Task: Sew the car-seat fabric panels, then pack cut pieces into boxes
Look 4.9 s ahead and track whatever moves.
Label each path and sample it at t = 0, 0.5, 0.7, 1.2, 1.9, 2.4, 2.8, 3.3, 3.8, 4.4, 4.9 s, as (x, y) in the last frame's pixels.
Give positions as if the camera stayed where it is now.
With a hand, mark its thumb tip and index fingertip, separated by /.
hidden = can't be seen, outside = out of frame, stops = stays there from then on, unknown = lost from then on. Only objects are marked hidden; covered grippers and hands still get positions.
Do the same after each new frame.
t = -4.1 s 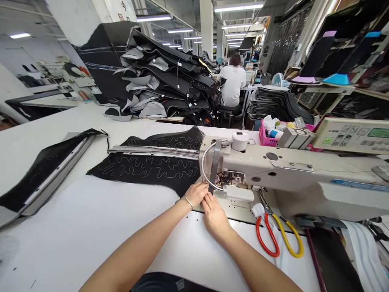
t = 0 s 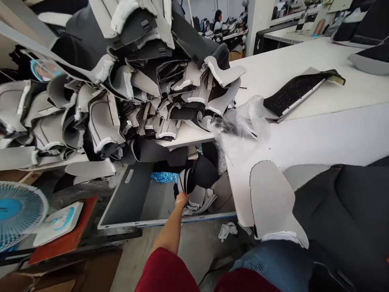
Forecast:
black seat cover with orange stripe: (343, 219) (343, 219) (343, 219) outside outside outside outside outside outside outside outside
grey curved fabric panel: (193, 178) (192, 177) (219, 182) outside outside outside outside outside outside outside outside
left hand: (189, 195)/(186, 197) (193, 185)/(190, 185) unknown

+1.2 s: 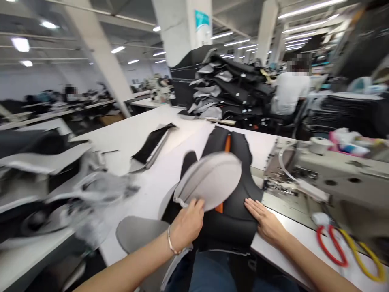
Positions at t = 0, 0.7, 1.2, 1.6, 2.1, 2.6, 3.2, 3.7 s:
black seat cover with orange stripe: (228, 199) (219, 175) (214, 175) (213, 171) stops
grey curved fabric panel: (208, 180) (211, 192) (227, 198) (231, 192) (232, 190) (231, 190) stops
left hand: (198, 217)/(201, 217) (241, 204)/(243, 193) (256, 187)/(259, 186) (260, 190)/(265, 190) (260, 190)/(265, 191) (259, 190)/(265, 191) (263, 187)/(260, 190) (263, 189)/(263, 190)
right hand: (263, 225)/(245, 204) (253, 217)/(248, 199) (252, 217)/(247, 204) (251, 214)/(250, 207) (253, 209)/(250, 206) (254, 208)/(249, 203) (260, 207)/(257, 203) (263, 206)/(260, 204)

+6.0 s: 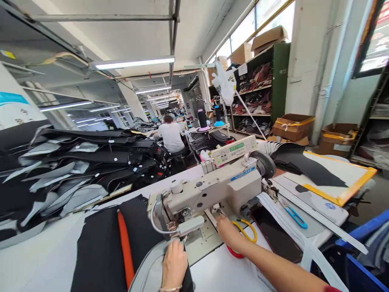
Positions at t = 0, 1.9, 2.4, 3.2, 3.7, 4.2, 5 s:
black seat cover with orange stripe: (115, 251) outside (121, 291) outside (114, 291) outside (124, 289)
grey curved fabric panel: (153, 268) outside outside outside (151, 288) (153, 283) (163, 280)
white plastic strip: (212, 219) (187, 276) (187, 277) (186, 274) (184, 264) (186, 257) (189, 256)
left hand: (180, 249)/(183, 249) (182, 270)/(187, 258) (184, 268)/(188, 259) (184, 259)/(185, 262) (183, 270)/(186, 266) outside/(179, 286) (188, 270)/(193, 263)

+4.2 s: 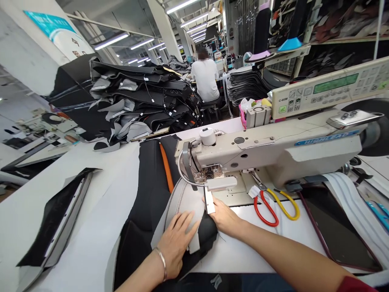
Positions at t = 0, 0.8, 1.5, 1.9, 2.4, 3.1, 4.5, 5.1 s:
black seat cover with orange stripe: (152, 207) (158, 207) (159, 208) (157, 205) (158, 201) (159, 199) (162, 194) (161, 187)
grey curved fabric panel: (181, 209) (188, 211) (190, 213) (187, 210) (183, 204) (181, 204) (183, 195) (181, 183)
left hand: (187, 243)/(202, 220) (211, 214)/(215, 209) (212, 215)/(214, 215) (210, 213)/(213, 214) (207, 199)/(209, 203) (206, 200)/(209, 197) (209, 198)/(214, 199) (206, 194)/(209, 194)
right hand: (210, 213)/(203, 210) (213, 240)/(215, 239) (215, 237)/(216, 240) (213, 234)/(212, 235) unknown

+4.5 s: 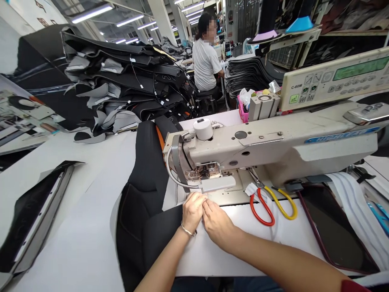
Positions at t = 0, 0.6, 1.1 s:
black seat cover with orange stripe: (149, 195) (149, 186) (149, 183)
grey curved fabric panel: (174, 195) (172, 181) (172, 180)
left hand: (203, 198)/(209, 199) (199, 193)/(203, 193) (197, 196)/(201, 196)

